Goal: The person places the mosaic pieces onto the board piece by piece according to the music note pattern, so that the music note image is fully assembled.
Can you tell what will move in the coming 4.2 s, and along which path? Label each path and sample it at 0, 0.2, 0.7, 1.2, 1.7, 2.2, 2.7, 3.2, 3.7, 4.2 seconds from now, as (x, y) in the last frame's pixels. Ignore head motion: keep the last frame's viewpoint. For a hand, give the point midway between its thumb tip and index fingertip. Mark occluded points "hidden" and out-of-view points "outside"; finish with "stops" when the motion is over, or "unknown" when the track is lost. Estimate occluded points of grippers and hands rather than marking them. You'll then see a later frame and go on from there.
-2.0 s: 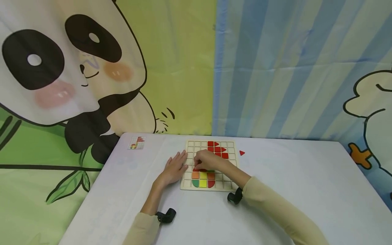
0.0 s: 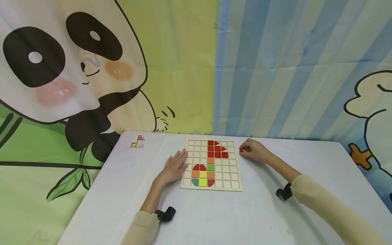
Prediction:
red triangle mosaic piece: (242, 151) (240, 152) (231, 154) stops
right hand: (239, 153) (236, 156) (229, 157) (229, 157) (230, 156) (230, 156) (231, 155) (236, 148) (239, 143) (239, 142)

